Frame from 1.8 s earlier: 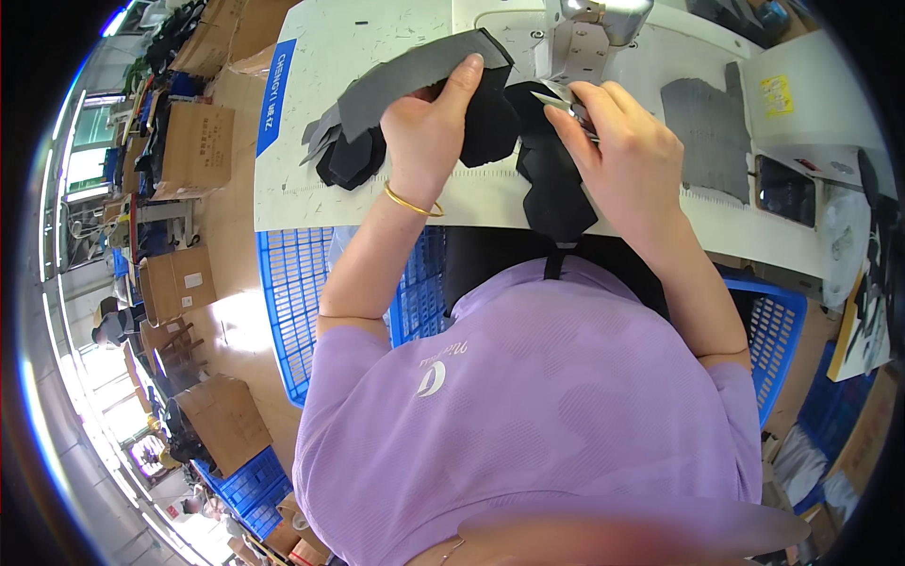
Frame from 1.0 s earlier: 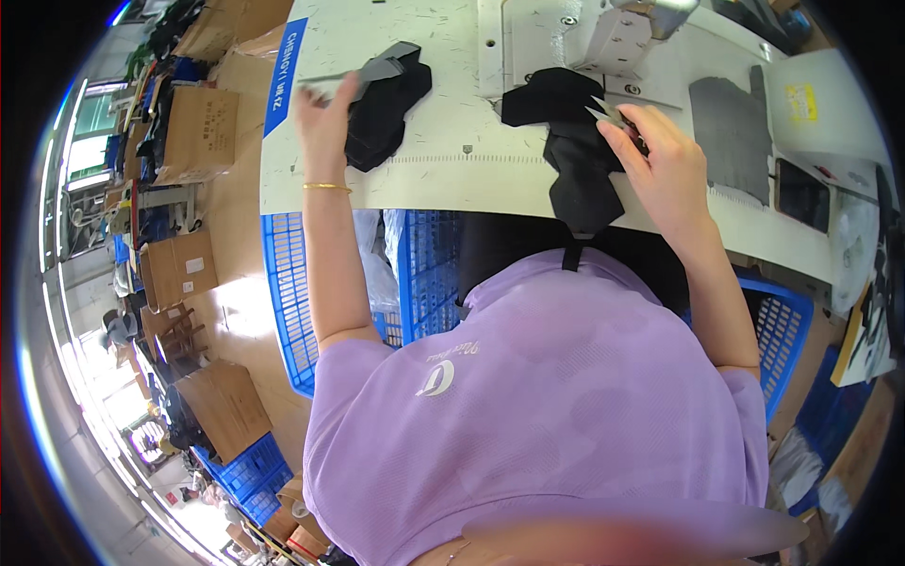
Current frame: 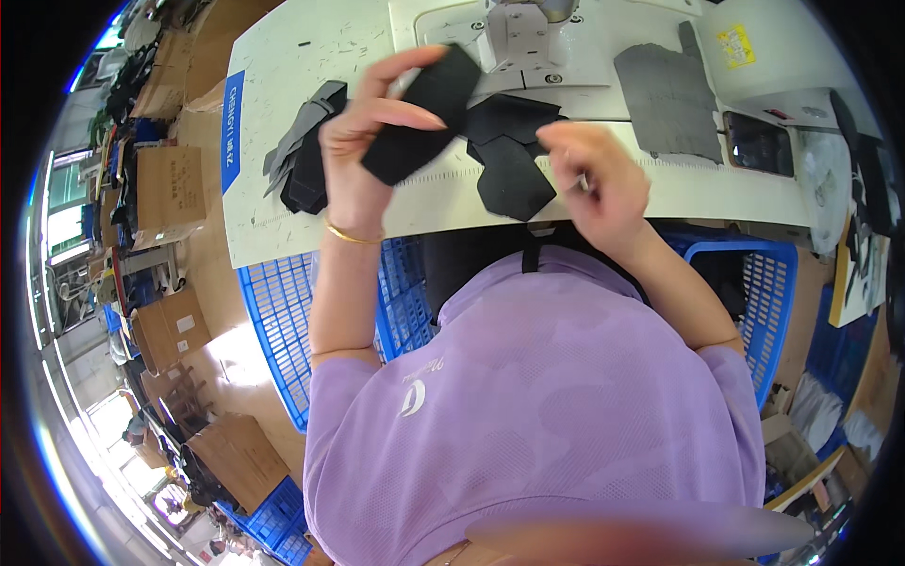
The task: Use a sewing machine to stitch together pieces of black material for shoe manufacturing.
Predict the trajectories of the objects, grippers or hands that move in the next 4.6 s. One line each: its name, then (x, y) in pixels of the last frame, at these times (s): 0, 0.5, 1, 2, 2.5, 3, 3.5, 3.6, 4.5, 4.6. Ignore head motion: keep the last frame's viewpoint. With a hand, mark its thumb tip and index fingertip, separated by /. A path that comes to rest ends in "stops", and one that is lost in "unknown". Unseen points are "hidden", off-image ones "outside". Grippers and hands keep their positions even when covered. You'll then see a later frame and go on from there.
metal thread snips: (584, 180) (561, 118) (627, 60) (574, 83) (574, 86) (589, 109) (585, 108) (584, 110) (569, 7) outside
black shoe panel: (421, 113) (513, 124) (502, 134) (508, 155) (508, 158) (501, 159) (507, 157) (509, 157) (472, 57) (469, 50)
gray fabric strip: (635, 99) (635, 99) (630, 105) (447, 118) (430, 109) (424, 100) (437, 98) (437, 97) outside outside
left hand: (432, 127)/(441, 120) (504, 99)/(496, 93) (503, 103)/(499, 102) (497, 113)/(507, 95) (502, 96)/(501, 107) (491, 84)/(495, 88) (497, 84)/(501, 83) (500, 85)/(505, 84) outside outside
right hand: (537, 182)/(539, 155) (530, 138)/(535, 135) (631, 57)/(613, 33) (528, 94)/(542, 104) (525, 95)/(551, 110) (539, 110)/(544, 105) (543, 106)/(543, 124) (545, 108)/(546, 128) (526, 6)/(520, 45) outside/(521, 43)

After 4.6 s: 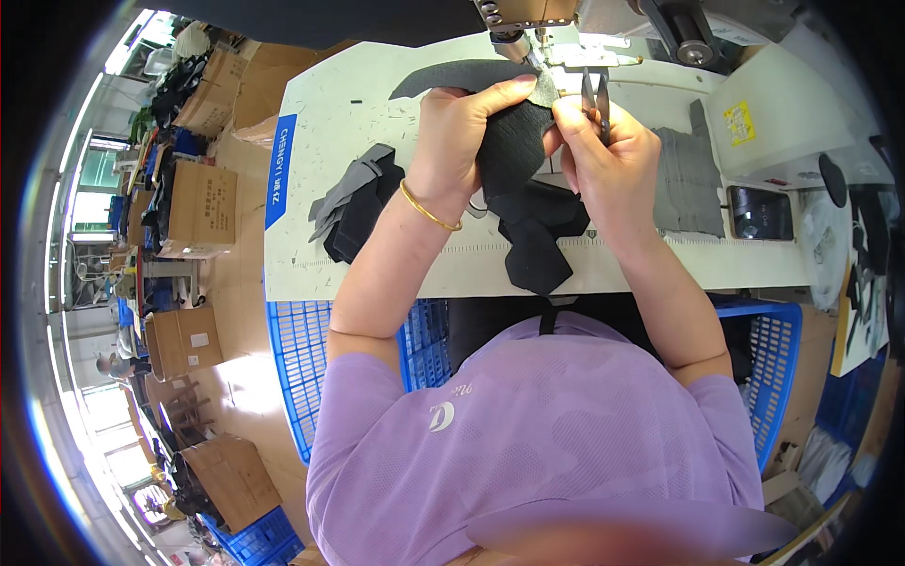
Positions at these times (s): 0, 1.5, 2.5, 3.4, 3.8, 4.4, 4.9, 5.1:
metal thread snips: (597, 106) (594, 100) (581, 113) (576, 183) (493, 173) (490, 177) (560, 180) (613, 196)
black shoe panel: (512, 144) (507, 141) (490, 104) (461, 176) (452, 228) (454, 227) (381, 215) (374, 219)
gray fabric strip: (467, 75) (464, 56) (454, 40) (391, 109) (397, 174) (421, 210) (345, 177) (341, 174)
left hand: (523, 81)/(530, 86) (520, 85)/(524, 78) (508, 58)/(516, 40) (449, 113)/(446, 106) (451, 168)/(442, 163) (459, 179)/(452, 176) (372, 165)/(372, 181) (344, 179)/(318, 190)
right hand: (562, 105)/(554, 144) (556, 104)/(546, 150) (548, 126)/(533, 134) (548, 185)/(567, 176) (492, 190)/(524, 190) (489, 195)/(519, 195) (549, 189)/(576, 193) (585, 191)/(610, 207)

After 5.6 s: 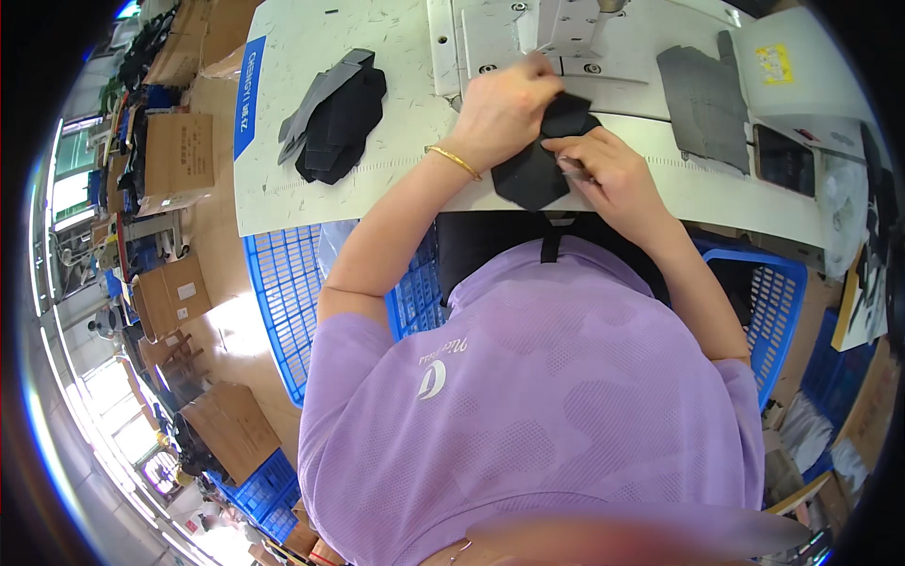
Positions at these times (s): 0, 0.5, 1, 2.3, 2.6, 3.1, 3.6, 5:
metal thread snips: (573, 167) (632, 94) (678, 98) (646, 75) (634, 85) (646, 105) (647, 101) (648, 0)
black shoe panel: (561, 116) (557, 127) (537, 121) (571, 132) (569, 141) (556, 141) (554, 137) (523, 23)
gray fabric strip: (679, 99) (679, 99) (673, 89) (503, 77) (494, 89) (490, 85) (484, 75) outside
left hand: (545, 103)/(559, 88) (484, 134)/(520, 117) (529, 82)/(526, 84) (556, 88)/(566, 75) (566, 88)/(566, 71) (550, 66)/(561, 79) (550, 60)/(560, 78) outside
right hand: (568, 162)/(566, 150) (588, 95)/(574, 99) (674, 98)/(676, 79) (595, 68)/(602, 74) (590, 73)/(603, 77) (597, 98)/(592, 106) (597, 92)/(596, 104) outside/(579, 5)

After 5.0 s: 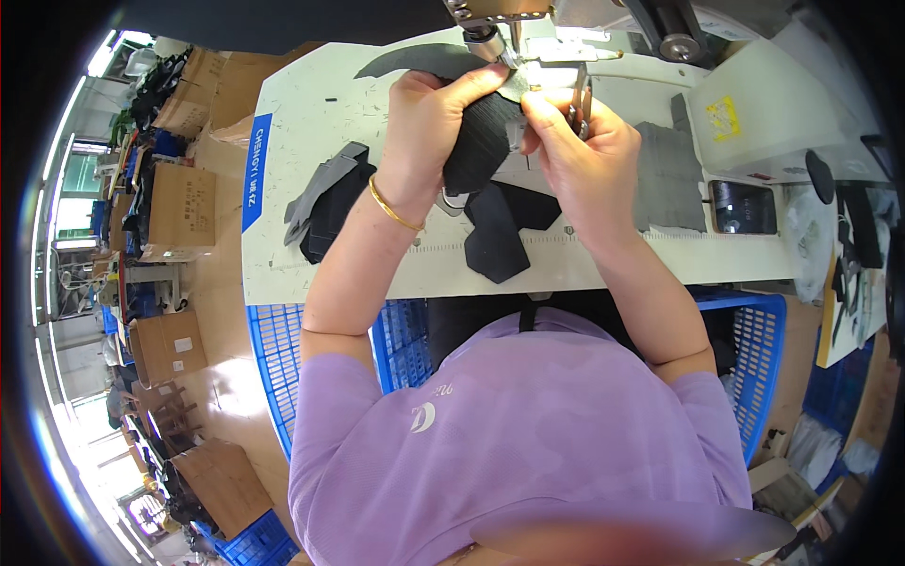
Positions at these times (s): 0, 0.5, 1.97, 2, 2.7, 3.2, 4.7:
metal thread snips: (581, 105) (587, 102) (552, 109) (551, 110) (547, 124) (550, 169) (543, 185)
black shoe panel: (481, 141) (479, 142) (462, 109) (462, 109) (464, 108) (460, 106) (371, 201)
gray fabric strip: (433, 58) (427, 58) (423, 38) (424, 38) (418, 37) (392, 44) (327, 181)
left hand: (499, 70)/(502, 77) (499, 70)/(501, 71) (483, 57)/(489, 52) (482, 57)/(488, 51) (485, 57)/(496, 53) (461, 63)/(472, 55) (327, 182)/(308, 184)
right hand: (533, 100)/(525, 120) (551, 102)/(529, 122) (519, 115)/(498, 125) (518, 116)/(498, 126) (518, 135)/(502, 147) (538, 161)/(531, 171) (536, 195)/(546, 180)

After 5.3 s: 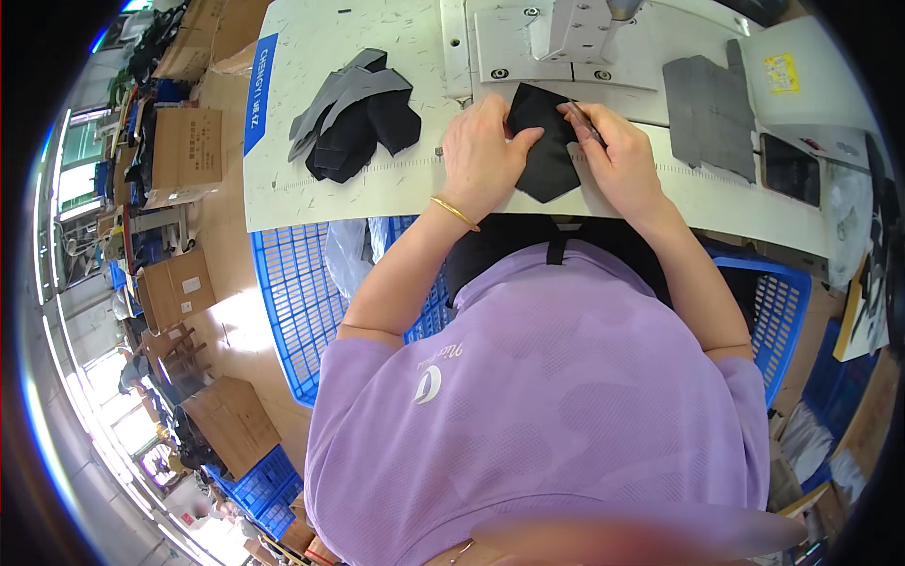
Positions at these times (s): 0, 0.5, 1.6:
metal thread snips: (587, 125) (592, 124) (676, 117)
small stack of black shoe panels: (544, 144) (540, 118) (530, 144)
left hand: (538, 136)/(504, 116) (552, 172)/(536, 151) (530, 102)/(526, 107)
right hand: (576, 123)/(574, 110) (579, 122)/(573, 110) (676, 119)/(678, 105)

